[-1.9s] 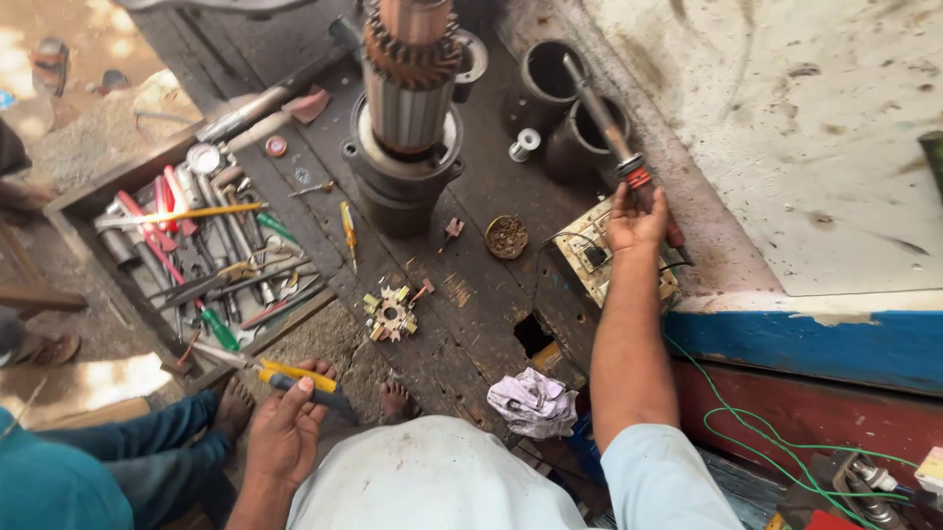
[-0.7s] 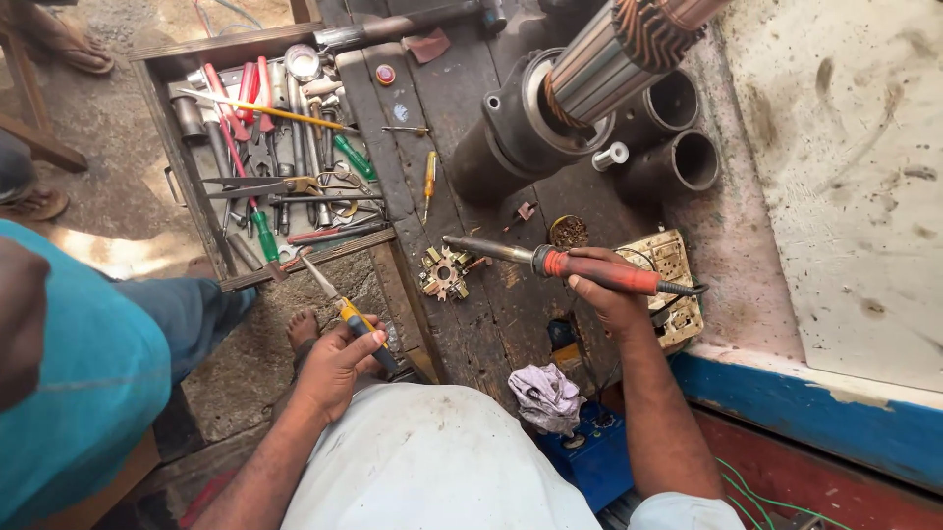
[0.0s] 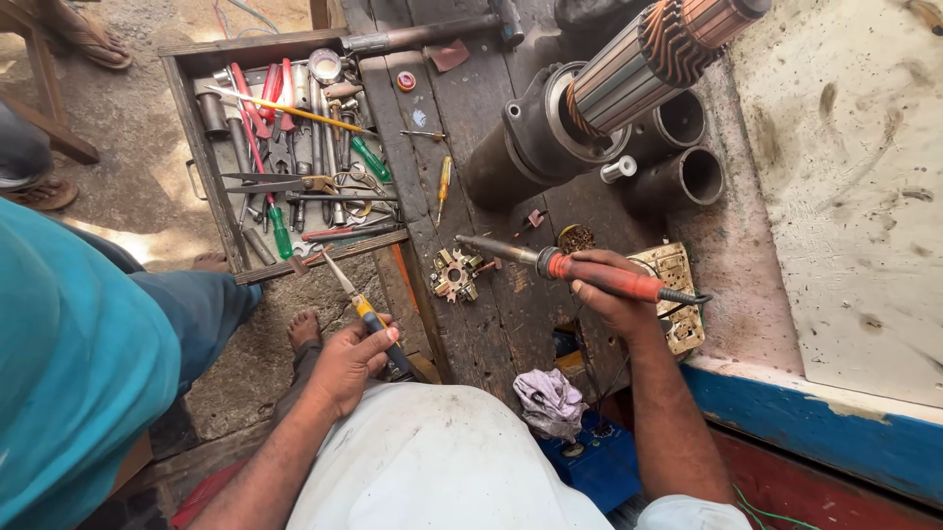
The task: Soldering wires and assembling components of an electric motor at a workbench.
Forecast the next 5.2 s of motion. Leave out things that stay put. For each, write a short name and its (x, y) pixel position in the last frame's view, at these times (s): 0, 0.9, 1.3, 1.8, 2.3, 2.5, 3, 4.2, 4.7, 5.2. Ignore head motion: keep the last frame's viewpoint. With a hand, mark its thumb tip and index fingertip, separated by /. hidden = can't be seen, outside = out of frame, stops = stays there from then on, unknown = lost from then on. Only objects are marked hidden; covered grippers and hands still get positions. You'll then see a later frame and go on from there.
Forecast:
red-handled soldering iron: (554, 264) (548, 274) (557, 260) (557, 259) (552, 257) (559, 261) (531, 285) (540, 324) (574, 340) (578, 331)
yellow and grey needle-nose pliers: (364, 309) (367, 308) (366, 308) (366, 305) (366, 303) (368, 304) (373, 306) (393, 316) (437, 312) (450, 299)
carbon brush with copper lead: (299, 265) (304, 265) (305, 265) (304, 263) (305, 261) (307, 263) (319, 264) (353, 267) (410, 255) (423, 241)
left hand: (390, 332)/(392, 320) (394, 333)/(393, 320) (393, 331)/(394, 320) (391, 328)/(394, 318) (391, 327)/(395, 318) (392, 327)/(393, 320) (397, 331)/(399, 328) (409, 341)/(414, 341) (449, 339)/(449, 340) (462, 324)/(461, 328)
right hand: (578, 288)/(574, 263) (568, 304)/(559, 282) (575, 280)/(578, 260) (574, 279)/(580, 254) (570, 277)/(577, 252) (580, 280)/(585, 254) (550, 312)/(555, 282) (555, 355)/(568, 326) (595, 370)/(607, 342) (600, 363)/(616, 335)

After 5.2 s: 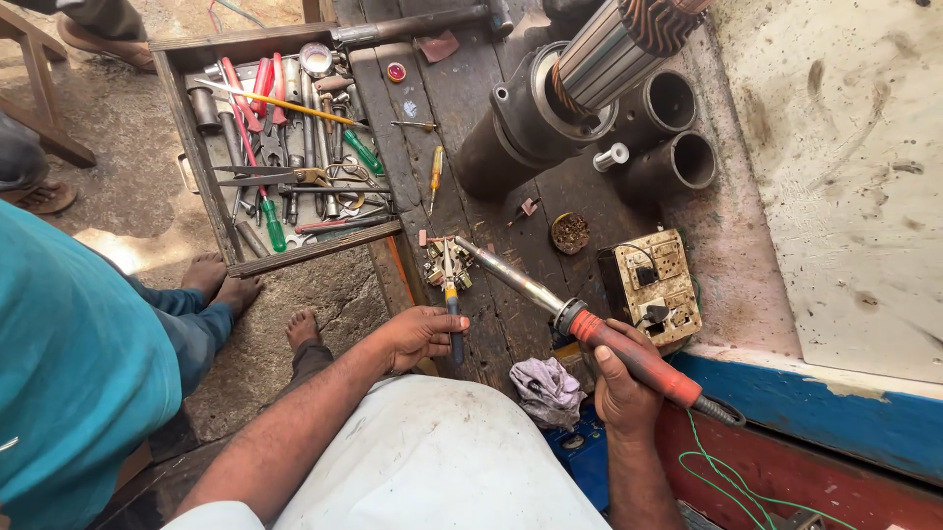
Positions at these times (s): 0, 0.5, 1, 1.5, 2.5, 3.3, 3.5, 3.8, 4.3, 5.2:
red-handled soldering iron: (579, 322) (579, 317) (580, 314) (589, 312) (591, 311) (601, 310) (610, 312) (618, 311) (645, 324) (630, 326)
yellow and grey needle-nose pliers: (451, 296) (453, 293) (454, 290) (453, 289) (455, 287) (456, 285) (455, 285) (456, 285) (387, 240) (394, 234)
carbon brush with copper lead: (423, 238) (426, 235) (427, 236) (428, 231) (429, 228) (432, 225) (432, 222) (435, 219) (444, 274) (446, 283)
left hand: (463, 320)/(463, 324) (465, 318)/(466, 323) (466, 315)/(467, 321) (466, 315)/(467, 320) (467, 312)/(467, 315) (467, 314)/(469, 314) (466, 313)/(469, 313) (465, 313)/(468, 310) (382, 255)/(377, 216) (372, 226)/(384, 206)
right hand: (602, 352)/(617, 325) (600, 346)/(614, 319) (603, 339)/(611, 314) (616, 331)/(618, 316) (617, 331)/(619, 315) (637, 324)/(629, 318) (647, 326)/(636, 320) (656, 328)/(644, 320) (695, 344)/(673, 330) (678, 349)/(667, 326)

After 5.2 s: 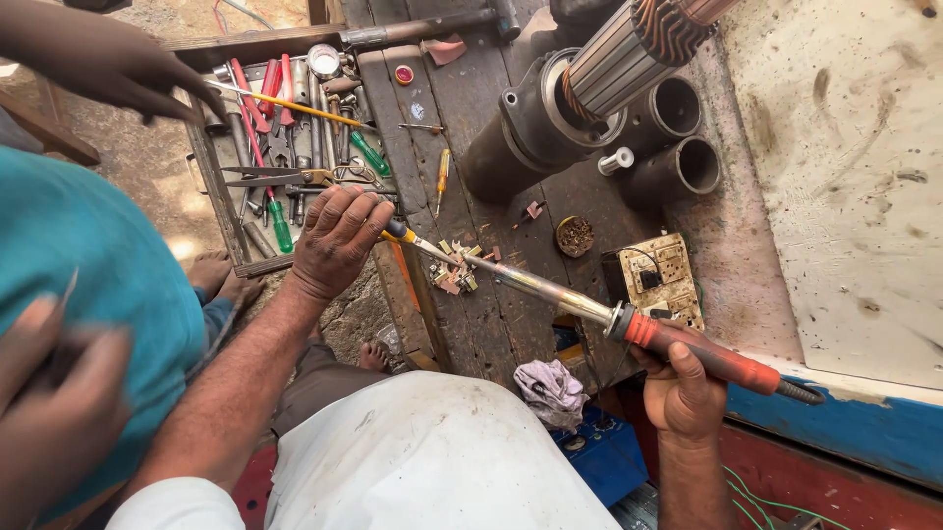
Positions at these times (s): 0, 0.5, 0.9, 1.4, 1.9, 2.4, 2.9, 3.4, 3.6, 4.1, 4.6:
red-handled soldering iron: (632, 325) (645, 310) (641, 300) (655, 285) (658, 280) (661, 279) (705, 286) (677, 316) (650, 321) (649, 338) (639, 344)
yellow and grey needle-nose pliers: (398, 233) (409, 224) (413, 211) (426, 199) (433, 195) (436, 193) (433, 193) (414, 210) (402, 224) (417, 229) (421, 251)
carbon brush with copper lead: (449, 281) (457, 276) (457, 261) (459, 255) (461, 254) (462, 252) (464, 251) (452, 272) (440, 281) (456, 291) (465, 311)
left hand: (376, 224)/(388, 204) (385, 209)/(394, 194) (387, 200)/(403, 180) (399, 183)/(417, 166) (408, 180)/(429, 166) (414, 179)/(432, 166) (411, 179)/(427, 163) (385, 193)/(405, 172) (375, 203)/(393, 191) (391, 208)/(410, 194) (422, 253)/(410, 219)
right hand: (680, 348)/(669, 326) (702, 321)/(682, 311) (695, 312)/(677, 302) (709, 299)/(689, 285) (715, 295)/(700, 275) (725, 286)/(706, 278) (770, 301)/(743, 297) (735, 331)/(722, 321) (697, 338)/(687, 327) (688, 361)/(682, 348) (677, 367)/(671, 355)

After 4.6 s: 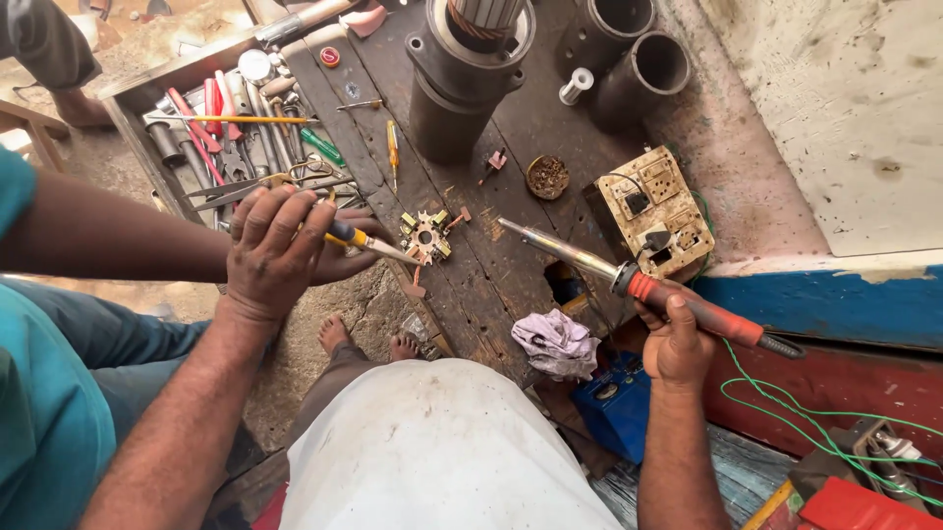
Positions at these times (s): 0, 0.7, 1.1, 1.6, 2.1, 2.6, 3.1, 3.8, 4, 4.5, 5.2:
red-handled soldering iron: (634, 283) (645, 281) (653, 281) (655, 286) (646, 281) (655, 286) (644, 295) (609, 268) stops
yellow and grey needle-nose pliers: (352, 237) (377, 311) (380, 306) (385, 297) (384, 309) (386, 316) (417, 311) (412, 301) (405, 304) (400, 300) (398, 298)
carbon brush with copper lead: (415, 289) (448, 357) (460, 363) (464, 359) (461, 372) (461, 380) (488, 379) (485, 363) (480, 365) (476, 360) (473, 356)
left hand: (356, 239)/(329, 207) (345, 304)/(356, 282) (356, 300)/(356, 275) (368, 287)/(360, 263) (368, 300)/(362, 276) (382, 309)/(365, 283) (403, 300)/(398, 278) (395, 291)/(388, 271) (387, 294)/(383, 273) (385, 287)/(377, 268) (384, 284)/(376, 265)
right hand: (678, 299)/(672, 287) (686, 295)/(679, 284) (697, 297)/(685, 286) (697, 305)/(686, 296) (683, 302)/(668, 294) (694, 306)/(675, 296) (682, 315)/(677, 303) (635, 284)/(634, 270) stops

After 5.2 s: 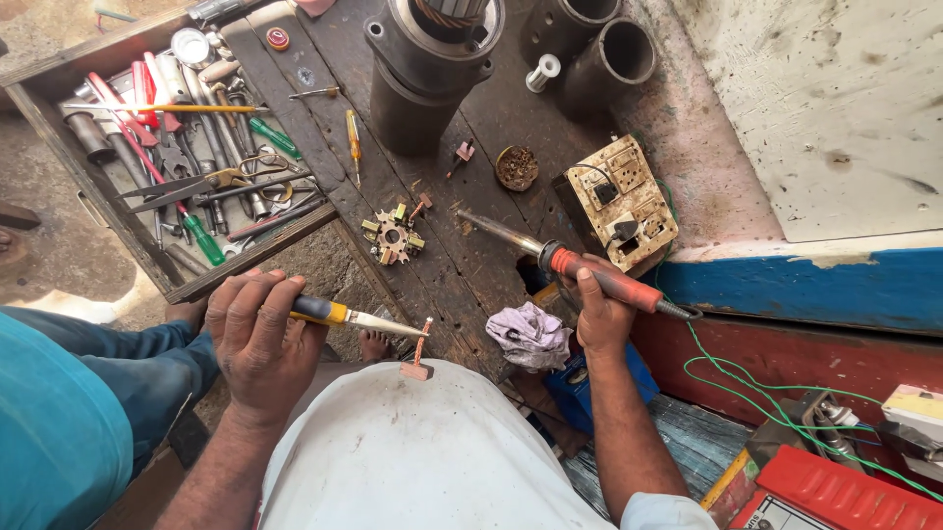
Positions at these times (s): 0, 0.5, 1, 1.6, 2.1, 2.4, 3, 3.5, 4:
red-handled soldering iron: (557, 259) (569, 256) (599, 262) (640, 298) (648, 300) (651, 299) (664, 295) (671, 295) (675, 281)
yellow and grey needle-nose pliers: (330, 312) (359, 277) (367, 259) (385, 200) (403, 185) (407, 183) (423, 177) (435, 181) (441, 188)
carbon brush with copper lead: (415, 368) (431, 331) (427, 313) (433, 250) (447, 237) (452, 237) (458, 233) (463, 239) (468, 244)
left hand: (314, 298)/(300, 280) (323, 266)/(329, 244) (337, 237)/(345, 229) (354, 185)/(372, 176) (366, 168)/(388, 160) (374, 166)/(392, 158) (397, 158)/(409, 151) (414, 161)/(423, 155) (420, 172)/(433, 165)
right hand: (585, 274)/(588, 258) (597, 269)/(595, 255) (634, 280)/(633, 265) (695, 322)/(683, 299) (703, 321)/(694, 296) (706, 321)/(697, 301) (725, 319)/(706, 297) (733, 319)/(718, 294) (742, 304)/(730, 282)

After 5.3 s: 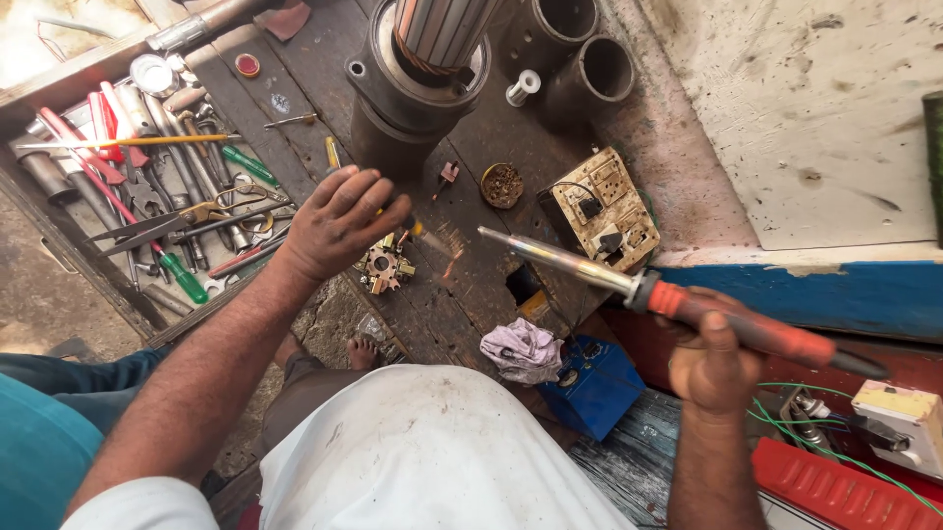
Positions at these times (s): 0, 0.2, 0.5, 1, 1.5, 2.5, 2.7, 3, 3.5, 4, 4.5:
red-handled soldering iron: (657, 296) (594, 287) (551, 285) (547, 287) (540, 289) (577, 304) (576, 303) (581, 304) (601, 296) (608, 295) (612, 293)
yellow and grey needle-nose pliers: (414, 227) (398, 247) (402, 243) (405, 234) (403, 238) (403, 227) (403, 226) (406, 225) stops
carbon brush with copper lead: (443, 281) (423, 294) (422, 290) (424, 280) (423, 282) (427, 273) (427, 272) (428, 273) (435, 277) stops
left hand: (387, 210)/(404, 201) (368, 230)/(393, 221) (372, 235)/(397, 219) (375, 224)/(400, 211) (376, 228)/(397, 213) (375, 217)/(394, 204) (374, 217)/(394, 203) (378, 214)/(395, 203) (388, 216)/(405, 208) stops
right hand: (713, 317)/(699, 300) (634, 304)/(629, 286) (583, 296)/(580, 283) (573, 299)/(575, 284) (567, 302)/(570, 286) (617, 324)/(613, 302) (616, 322)/(611, 301) (623, 321)/(615, 301) (646, 315)/(644, 290) (656, 312)/(648, 288) (663, 310)/(651, 285)

